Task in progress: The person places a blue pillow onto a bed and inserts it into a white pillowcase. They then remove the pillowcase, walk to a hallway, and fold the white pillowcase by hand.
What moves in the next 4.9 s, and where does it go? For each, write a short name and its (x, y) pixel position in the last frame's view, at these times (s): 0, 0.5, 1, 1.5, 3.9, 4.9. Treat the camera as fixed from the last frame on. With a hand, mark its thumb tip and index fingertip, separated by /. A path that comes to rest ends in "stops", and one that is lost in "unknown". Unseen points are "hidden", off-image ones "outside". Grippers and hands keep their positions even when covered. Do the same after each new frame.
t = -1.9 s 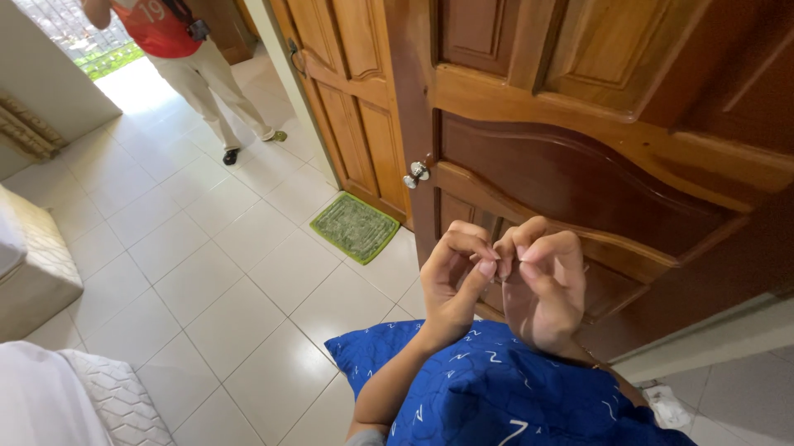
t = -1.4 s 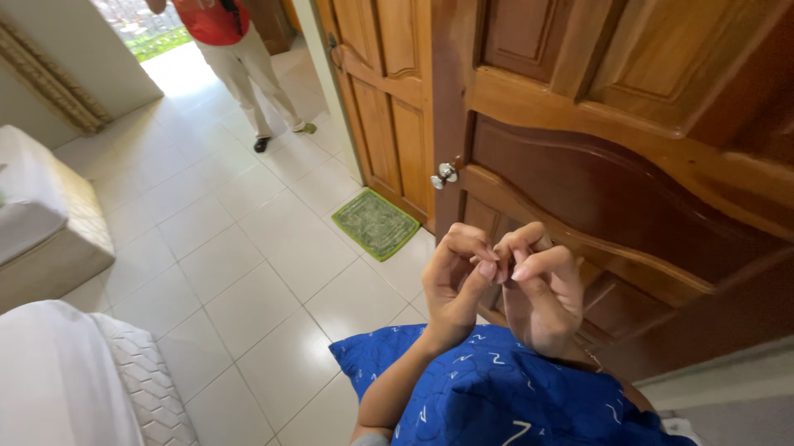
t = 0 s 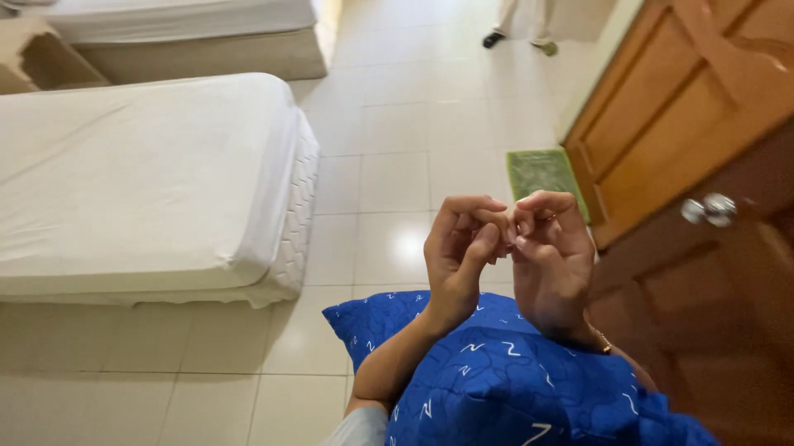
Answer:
blue pillow with white Z pattern: (502, 378) (435, 268) (454, 174) (421, 122) hidden outside
left hand: (491, 227)/(496, 207) (403, 95)/(411, 95) outside outside outside (126, 34)/(106, 40)
right hand: (524, 240)/(529, 202) (432, 100)/(419, 89) outside outside unknown

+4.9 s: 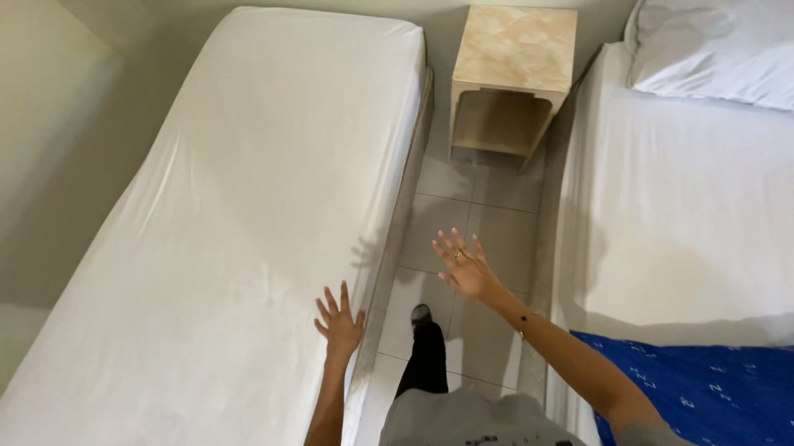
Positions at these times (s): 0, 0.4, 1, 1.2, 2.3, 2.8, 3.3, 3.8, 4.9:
blue pillow with white Z pattern: hidden hidden hidden hidden hidden hidden hidden (344, 34) (274, 136)
white pillowcase: (717, 50) (717, 50) (717, 50) (717, 50) (775, 39) (747, 65) (569, 121) (385, 65) (347, 189)
left hand: (363, 311)/(342, 284) (380, 217)/(371, 191) (504, 119)/(508, 95) (558, 95)/(558, 93) (649, 95)/(646, 96) (707, 87)/(710, 88) (545, 126)/(541, 126) (427, 102)/(418, 112) (312, 141)/(297, 132)
right hand: (440, 274)/(436, 241) (441, 226)/(442, 200) (593, 144)/(614, 117) (647, 119)/(684, 97) (561, 113)/(587, 126) (575, 106)/(597, 127) (475, 107)/(484, 98) (378, 24)/(364, 24) (322, 110)/(315, 110)

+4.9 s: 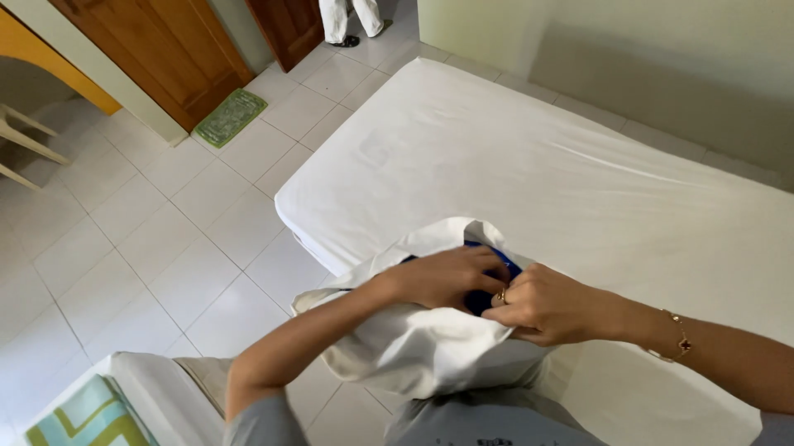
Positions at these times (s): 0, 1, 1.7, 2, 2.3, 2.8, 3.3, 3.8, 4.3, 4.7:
blue pillow with white Z pattern: (490, 275) (439, 263) (455, 264) (487, 251) (508, 282) (573, 390) outside (594, 412) (553, 404) (529, 404)
white pillowcase: (422, 334) (420, 290) (440, 304) (454, 315) (469, 358) (572, 342) outside (599, 358) (550, 320) (552, 301)
left hand: (481, 316)/(500, 302) (415, 307)/(418, 287) (376, 296)/(380, 278) (391, 292)/(394, 290) (374, 288)/(390, 307) (473, 337)/(449, 310) (496, 333)/(524, 331) (506, 377)/(506, 365) (452, 335)/(455, 317) (464, 330)/(461, 299)
right hand: (508, 342)/(511, 333) (478, 262)/(466, 251) (458, 285)/(445, 237) (435, 274)/(414, 253) (455, 313)/(447, 307) (540, 440)/(528, 437) outside (604, 363)/(605, 333) (582, 442)/(564, 421) outside

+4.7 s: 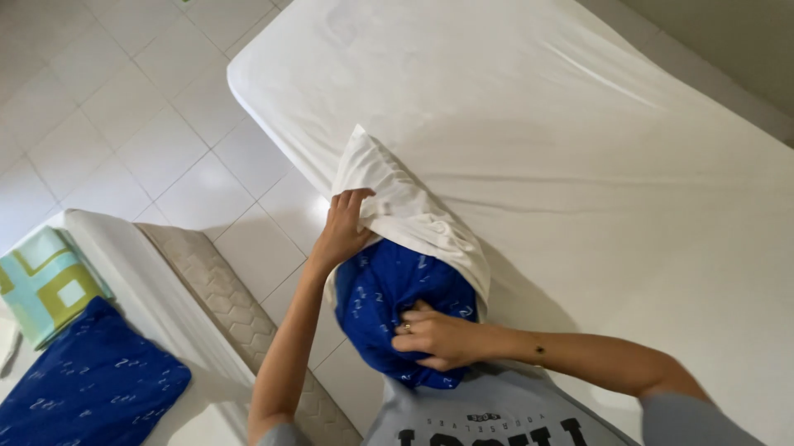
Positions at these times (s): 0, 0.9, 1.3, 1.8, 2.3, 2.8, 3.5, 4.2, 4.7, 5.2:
blue pillow with white Z pattern: (403, 300) (368, 317) (449, 307) (462, 304) (460, 293) (443, 297) (436, 288) (406, 317) (443, 305) (475, 348)
white pillowcase: (403, 204) (308, 222) (398, 184) (416, 215) (404, 199) (394, 204) (384, 203) (375, 180) (384, 230) (272, 280)
left hand: (369, 228)/(372, 197) (329, 222)/(320, 202) (320, 274)/(341, 244) (394, 236)/(396, 220) (482, 213)/(488, 179) (476, 192)/(474, 180) (419, 193)/(408, 187) (364, 198)/(352, 186) (369, 306)/(351, 297) (374, 280)/(371, 254)
right hand: (418, 366)/(401, 353) (411, 395)/(404, 397) (471, 324)/(448, 302) (444, 340)/(435, 334) (525, 236)/(547, 213) (484, 284)/(503, 293) (430, 230)/(407, 210) (387, 301)/(399, 301) (449, 249)/(459, 245) (416, 383)/(414, 373)

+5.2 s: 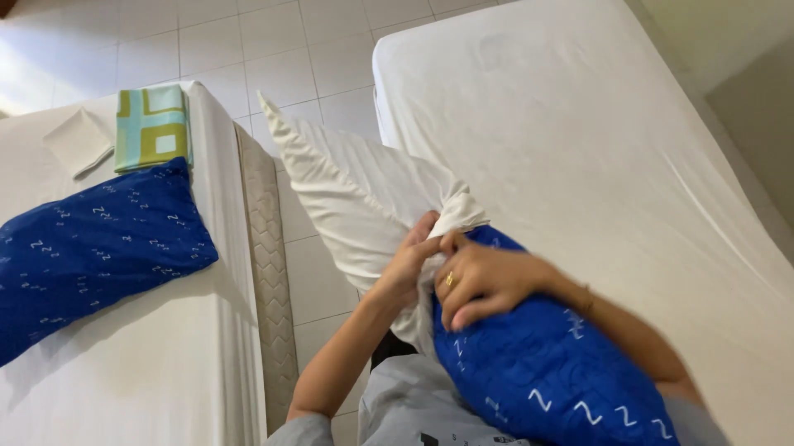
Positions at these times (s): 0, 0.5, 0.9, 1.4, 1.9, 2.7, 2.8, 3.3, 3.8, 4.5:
blue pillow with white Z pattern: (521, 328) (490, 333) (499, 329) (575, 307) (560, 314) (486, 306) (483, 315) (556, 275) (529, 337) (478, 313)
white pillowcase: (366, 198) (384, 203) (416, 184) (474, 127) (393, 172) (371, 234) (369, 248) (457, 142) (441, 217) (395, 196)
left hand: (448, 242)/(452, 223) (354, 241)/(375, 211) (392, 255)/(368, 209) (410, 217)/(417, 206) (394, 242)/(424, 223) (448, 262)/(448, 223) (455, 259)/(451, 213) (421, 193)/(440, 174) (425, 217)/(445, 202) (379, 202)/(389, 176)
right hand: (458, 329)/(451, 326) (419, 337)/(448, 338) (481, 278)/(489, 307) (703, 215)/(663, 259) outside (487, 245)/(490, 241) (474, 246)/(481, 247) (502, 239)/(510, 237) (475, 301)/(482, 297) (426, 268)/(434, 260)

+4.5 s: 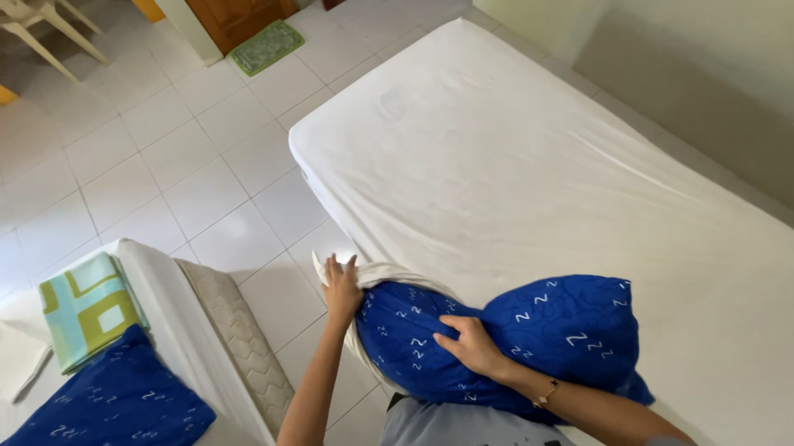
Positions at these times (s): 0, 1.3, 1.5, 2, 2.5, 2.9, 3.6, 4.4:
blue pillow with white Z pattern: (496, 347) (452, 301) (425, 311) (393, 343) outside outside outside hidden
white pillowcase: (372, 275) (316, 304) (308, 385) outside outside outside (154, 266) (105, 198)
left hand: (360, 287)/(359, 259) (304, 328)/(300, 321) (293, 382)/(297, 377) outside outside outside (33, 323)/(10, 312) (76, 163)/(67, 153)
right hand: (436, 337)/(439, 325) (339, 366)/(339, 345) (364, 366)/(359, 347) (338, 371)/(332, 349) outside outside (206, 212)/(201, 219) (127, 152)/(117, 142)

